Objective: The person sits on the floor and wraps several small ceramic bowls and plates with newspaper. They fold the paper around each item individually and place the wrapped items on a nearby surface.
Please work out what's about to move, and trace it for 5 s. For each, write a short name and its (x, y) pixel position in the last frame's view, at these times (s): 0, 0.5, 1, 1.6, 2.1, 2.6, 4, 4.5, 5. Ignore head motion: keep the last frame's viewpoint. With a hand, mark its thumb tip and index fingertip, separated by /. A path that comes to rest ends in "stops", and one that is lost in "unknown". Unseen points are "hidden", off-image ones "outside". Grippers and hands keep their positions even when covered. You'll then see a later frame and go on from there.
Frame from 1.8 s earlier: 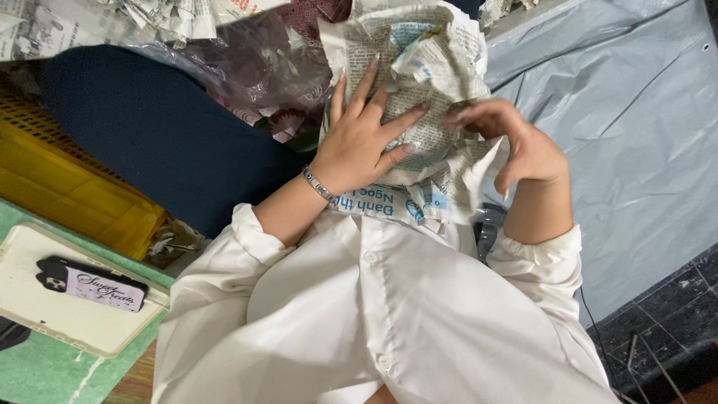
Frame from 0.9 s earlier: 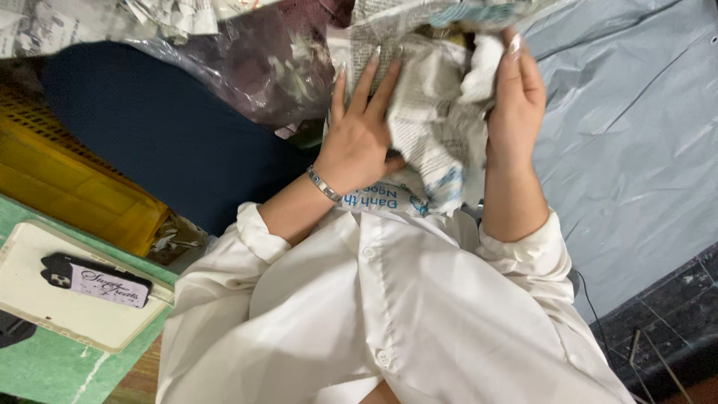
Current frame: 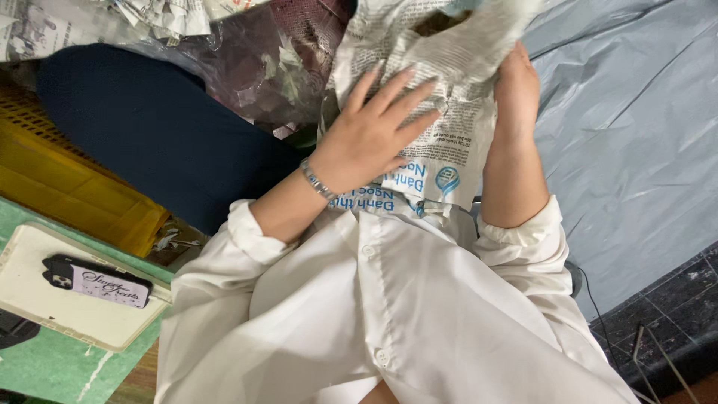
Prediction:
newspaper sheet with blue headline: (426, 101) (417, 105) (412, 106) (403, 103) (395, 107) (401, 133) (421, 89) (400, 126) (361, 140)
left hand: (406, 161)/(433, 115) (432, 160)/(458, 102) (433, 150)/(426, 79) (427, 155)/(452, 114) (433, 175)/(434, 96) (408, 150)/(412, 111) (385, 137)/(333, 52) (363, 117)/(345, 47) (344, 141)/(346, 104)
right hand: (508, 41)/(491, 33) (497, 44)/(484, 43) (493, 68)/(522, 24) (471, 85)/(476, 64) (447, 110)/(445, 92) (470, 137)/(459, 130) (467, 77)/(477, 49) (444, 116)/(443, 114) (373, 132)/(362, 124)

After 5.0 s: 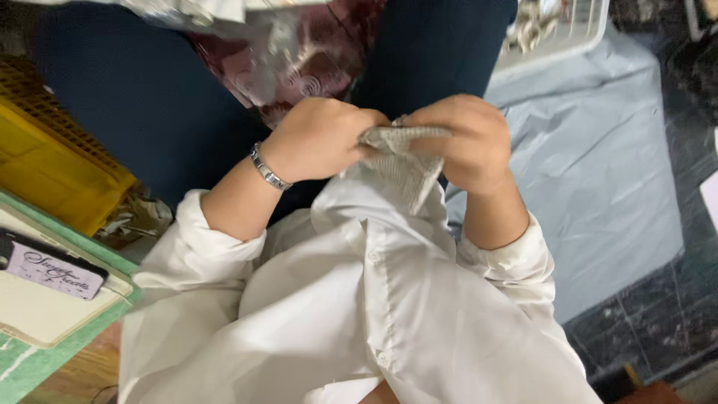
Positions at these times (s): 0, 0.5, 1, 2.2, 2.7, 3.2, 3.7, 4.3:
newspaper sheet with blue headline: (402, 155) (349, 84) (276, 32) outside outside outside outside outside
left hand: (382, 153)/(390, 120) (332, 102)/(333, 73) (256, 55)/(274, 36) outside outside outside outside outside
right hand: (418, 150)/(412, 141) (370, 88)/(349, 63) (285, 104)/(266, 30) outside outside (275, 83)/(231, 7) outside outside

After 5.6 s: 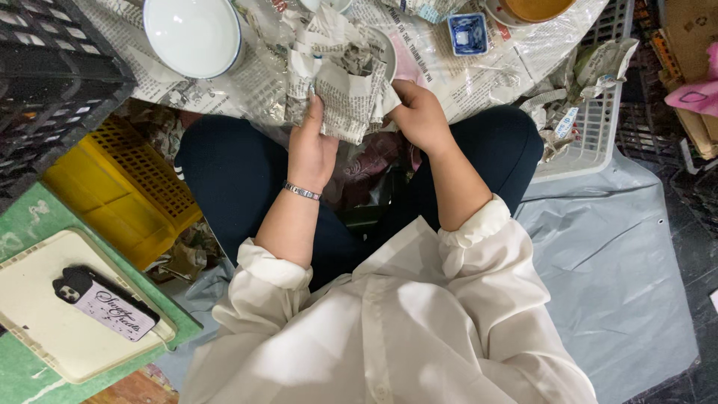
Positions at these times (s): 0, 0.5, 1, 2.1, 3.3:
newspaper sheet with blue headline: (337, 81) (344, 77) (342, 78) (361, 81) hidden
yellow-green newspaper scrap: (387, 112) (396, 104) (432, 116) (366, 116) hidden
left hand: (313, 99)/(328, 83) (319, 99)/(331, 85) (320, 101)/(326, 88) (357, 122)/(346, 103) (298, 116)/(323, 103)
right hand: (391, 109)/(379, 86) (406, 77)/(414, 86) (455, 60)/(461, 95) (371, 127)/(414, 49) (477, 36)/outside

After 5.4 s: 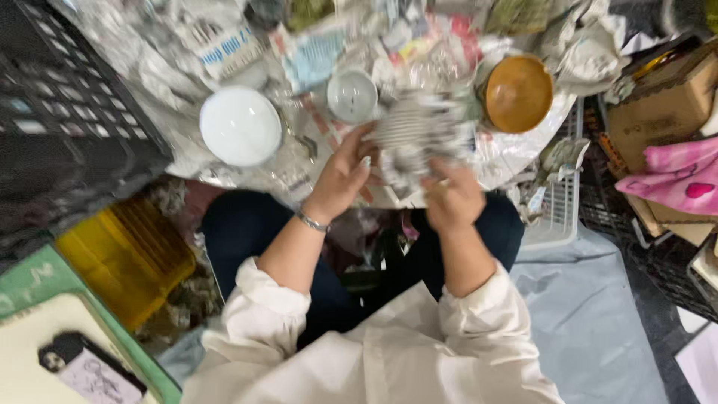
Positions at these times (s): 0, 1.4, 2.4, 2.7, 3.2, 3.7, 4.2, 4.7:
crumpled newspaper sheet with green picture: (421, 137) (383, 174) (387, 170) (393, 166) (385, 165) (383, 160) (384, 162) (377, 155)
left hand: (372, 162)/(373, 128) (351, 176)/(346, 147) (368, 170)/(365, 141) (381, 167)/(377, 140) (381, 169)/(372, 136) (377, 165)/(368, 135) (373, 164)/(360, 133) (359, 151)/(356, 134)
right hand: (429, 172)/(431, 154) (451, 153)/(449, 148) (400, 182)/(413, 130) (413, 159)/(418, 133) (388, 198)/(393, 165) (392, 190)/(393, 169) (395, 198)/(388, 174) (411, 173)/(413, 166)

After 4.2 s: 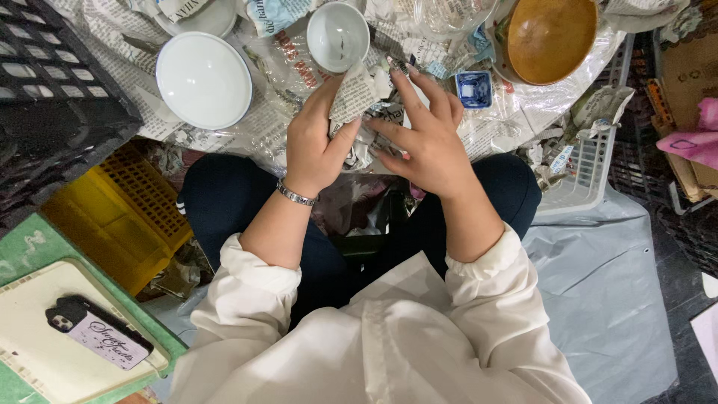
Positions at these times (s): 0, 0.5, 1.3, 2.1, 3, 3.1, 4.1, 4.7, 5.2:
crumpled newspaper sheet with green picture: (368, 112) (360, 103) (386, 117) (381, 115) (390, 153) (387, 147) (319, 107) (318, 130) (335, 141)
light blue floral bowl: hidden hidden hidden hidden (470, 99) (474, 99) (433, 110) (421, 106) (416, 111)
left hand: (354, 114)/(340, 75) (337, 98)/(337, 76) (346, 112)/(331, 76) (330, 105)/(340, 108) (384, 145)/(354, 74) (389, 148)/(358, 75) (275, 90)/(257, 67) (269, 108)/(255, 86) (327, 112)/(285, 71)
right hand: (382, 154)/(373, 126) (399, 126)/(402, 118) (438, 153)/(448, 132) (404, 120)/(412, 137) (497, 104)/(492, 102) (497, 104)/(492, 101) (459, 108)/(464, 133) (449, 103)/(456, 129) (446, 134)/(466, 119)

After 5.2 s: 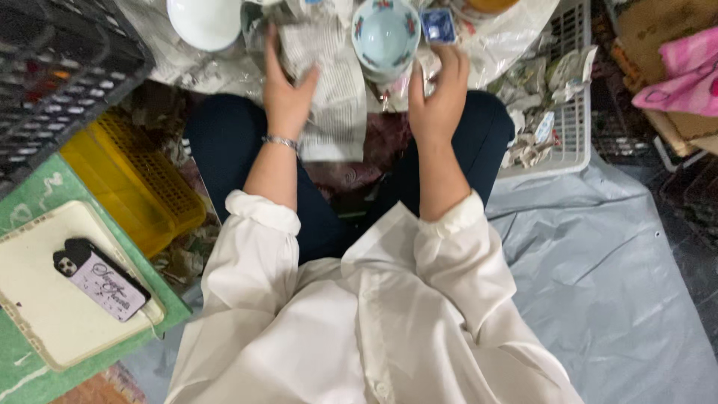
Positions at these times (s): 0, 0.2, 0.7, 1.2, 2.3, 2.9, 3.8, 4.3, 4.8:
crumpled newspaper sheet with green picture: (323, 95) (324, 85) (323, 123) (346, 156) (478, 243) (467, 249) (450, 238) (446, 232) (469, 231)
left hand: (314, 66)/(277, 34) (328, 77)/(304, 56) (312, 122)/(305, 103) (298, 141)/(310, 110) (445, 224)/(447, 158) (420, 219)/(461, 195) (421, 181)/(430, 169) (414, 137)/(419, 133) (412, 188)/(414, 171)
right hand: (414, 63)/(428, 44) (410, 83)/(423, 63) (377, 107)/(392, 63) (421, 116)/(412, 113) (504, 237)/(489, 226) (478, 250)/(493, 253) (462, 241)/(474, 246) (467, 252)/(465, 251) (486, 213)/(479, 211)

